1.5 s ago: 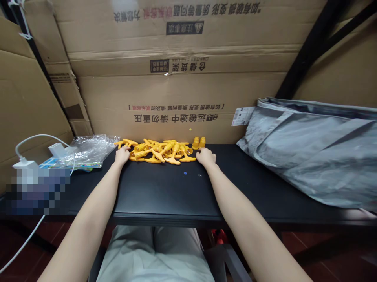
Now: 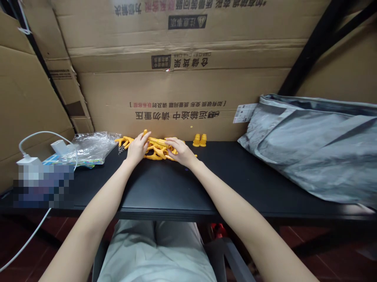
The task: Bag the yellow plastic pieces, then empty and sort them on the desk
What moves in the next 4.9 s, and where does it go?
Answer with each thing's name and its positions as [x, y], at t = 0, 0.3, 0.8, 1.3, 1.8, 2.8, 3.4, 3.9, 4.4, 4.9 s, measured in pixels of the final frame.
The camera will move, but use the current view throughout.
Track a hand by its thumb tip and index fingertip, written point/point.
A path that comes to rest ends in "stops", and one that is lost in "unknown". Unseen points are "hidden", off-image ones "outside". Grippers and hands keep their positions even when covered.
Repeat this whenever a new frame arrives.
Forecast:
yellow T-handle corkscrew: [148, 138] [151, 141] [151, 141] [151, 141] [151, 142] [151, 142] [150, 142] [146, 142] [136, 138] [122, 135]
yellow plastic corkscrew cap: [163, 143] [165, 144] [167, 144] [168, 144] [167, 145] [168, 144] [178, 142] [203, 144] [199, 145] [199, 144]
left hand: [148, 142]/[151, 133] [152, 146]/[154, 138] [155, 149]/[156, 142] [154, 151]/[155, 144] [154, 150]/[155, 144] [154, 150]/[154, 145] [154, 150]/[154, 145] [149, 146]/[148, 142] [139, 141]/[140, 137] [137, 139]/[125, 128]
right hand: [168, 149]/[163, 143] [168, 149]/[166, 142] [171, 147]/[168, 145] [168, 151]/[166, 148] [169, 149]/[166, 146] [169, 148]/[166, 143] [176, 144]/[171, 141] [201, 144]/[204, 142] [201, 149]/[201, 148] [202, 150]/[200, 150]

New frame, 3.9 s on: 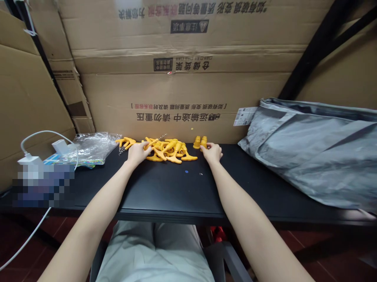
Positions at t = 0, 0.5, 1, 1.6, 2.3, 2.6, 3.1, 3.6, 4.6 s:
yellow T-handle corkscrew: [147, 143] [137, 139] [123, 136] [124, 135] [125, 142] stops
yellow T-handle corkscrew: hidden hidden hidden hidden hidden [142, 145] [144, 133] [166, 141] [157, 143]
yellow plastic corkscrew cap: hidden hidden hidden hidden hidden hidden [137, 139] [147, 141] [169, 146]
left hand: [149, 147]/[148, 143] [139, 142]/[140, 138] [137, 140]/[126, 129] [128, 143]/[128, 135] [131, 145]/[134, 143] [143, 147]/[141, 144] [143, 139]/[141, 135] [166, 152]/[165, 146] [155, 145]/[159, 136]
right hand: [201, 146]/[204, 145] [201, 151]/[201, 151] [202, 152]/[200, 153] [201, 152]/[199, 153] [201, 153]/[199, 152] [201, 153]/[200, 151] [183, 144]/[181, 145] [166, 142]/[162, 143] [162, 151]/[165, 147]

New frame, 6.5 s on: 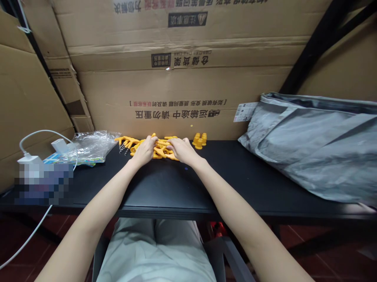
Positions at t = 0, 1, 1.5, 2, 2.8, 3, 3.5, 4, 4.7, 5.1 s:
yellow T-handle corkscrew: [155, 139] [156, 140] [156, 140] [155, 141] [146, 142] [145, 141] [138, 137] [123, 132] [127, 139] [128, 139]
yellow plastic corkscrew cap: [167, 143] [167, 142] [168, 142] [176, 140] [187, 137] [204, 137] [208, 143] stops
left hand: [153, 145]/[158, 141] [156, 146]/[159, 141] [156, 146]/[158, 139] [161, 147]/[159, 144] [150, 146]/[149, 142] [148, 145]/[147, 141] [142, 139]/[144, 137] [132, 137]/[127, 129] [133, 140]/[130, 137] [132, 142]/[133, 141]
right hand: [169, 146]/[166, 145] [169, 147]/[167, 141] [170, 146]/[168, 143] [176, 143]/[171, 142] [184, 139]/[182, 135] [201, 136]/[202, 133] [208, 148]/[209, 144] [208, 149]/[205, 149] stops

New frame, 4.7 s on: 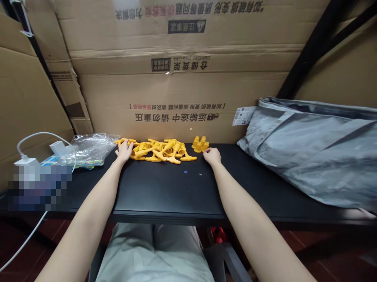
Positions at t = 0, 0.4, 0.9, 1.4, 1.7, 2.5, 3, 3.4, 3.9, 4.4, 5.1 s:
yellow T-handle corkscrew: hidden hidden hidden hidden hidden hidden hidden hidden [149, 143] [146, 134] [154, 138]
yellow plastic corkscrew cap: hidden hidden hidden hidden hidden hidden hidden hidden hidden [155, 142] [168, 142]
left hand: [132, 143]/[129, 140] [131, 145]/[132, 143] [132, 144]/[135, 146] [133, 144]/[136, 146] [131, 144]/[133, 145] [125, 153]/[130, 144] [125, 153]/[129, 145] [133, 146]/[136, 147] [147, 148]/[146, 150] [159, 140]/[156, 142] [152, 145]/[150, 133]
right hand: [205, 153]/[203, 153] [205, 153]/[202, 153] [205, 153]/[203, 152] [205, 153]/[203, 152] [205, 152]/[203, 152] [205, 152]/[203, 152] [205, 152]/[203, 152] [206, 151]/[203, 150] [194, 142]/[190, 141] [157, 156]/[158, 148] [171, 147]/[169, 143]

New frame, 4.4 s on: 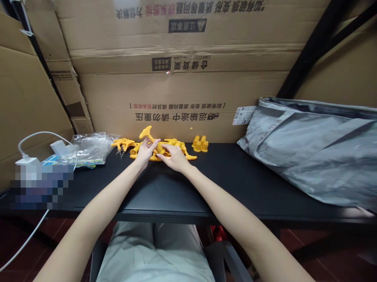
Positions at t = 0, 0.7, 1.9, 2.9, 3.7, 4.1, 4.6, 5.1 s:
yellow T-handle corkscrew: [147, 133] [154, 137] [148, 139] [146, 141] [132, 141] [126, 138] [118, 138] [118, 142]
yellow plastic corkscrew cap: [156, 142] [168, 142] [169, 143] [177, 138] [201, 149] stops
left hand: [159, 139]/[156, 141] [153, 145]/[150, 132] [149, 145]/[151, 138] [148, 146]/[147, 141] [136, 145]/[139, 140] [133, 142]/[130, 133] [124, 141]/[123, 135] [127, 147]/[131, 144]
right hand: [157, 155]/[158, 147] [171, 147]/[169, 143] [171, 147]/[168, 140] [181, 144]/[177, 137] [198, 152]/[201, 150] [198, 152]/[202, 150] [198, 154]/[201, 153] [198, 155]/[200, 153]

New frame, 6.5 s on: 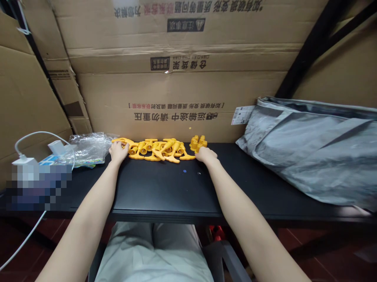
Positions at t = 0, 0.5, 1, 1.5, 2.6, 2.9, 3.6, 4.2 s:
yellow T-handle corkscrew with cap: hidden hidden hidden hidden [147, 136] [162, 137] [161, 146] [157, 145]
left hand: [127, 145]/[126, 147] [126, 144]/[125, 148] [119, 146]/[118, 143] [123, 145]/[124, 144] [148, 141]/[148, 134] [162, 151]/[169, 144] [152, 144]/[161, 136] [149, 147]/[154, 140]
right hand: [196, 155]/[199, 153] [196, 155]/[199, 153] [196, 154]/[199, 153] [196, 155]/[198, 153] [165, 142]/[161, 148] [167, 137]/[162, 144] [163, 146]/[162, 151] [163, 152]/[161, 148]

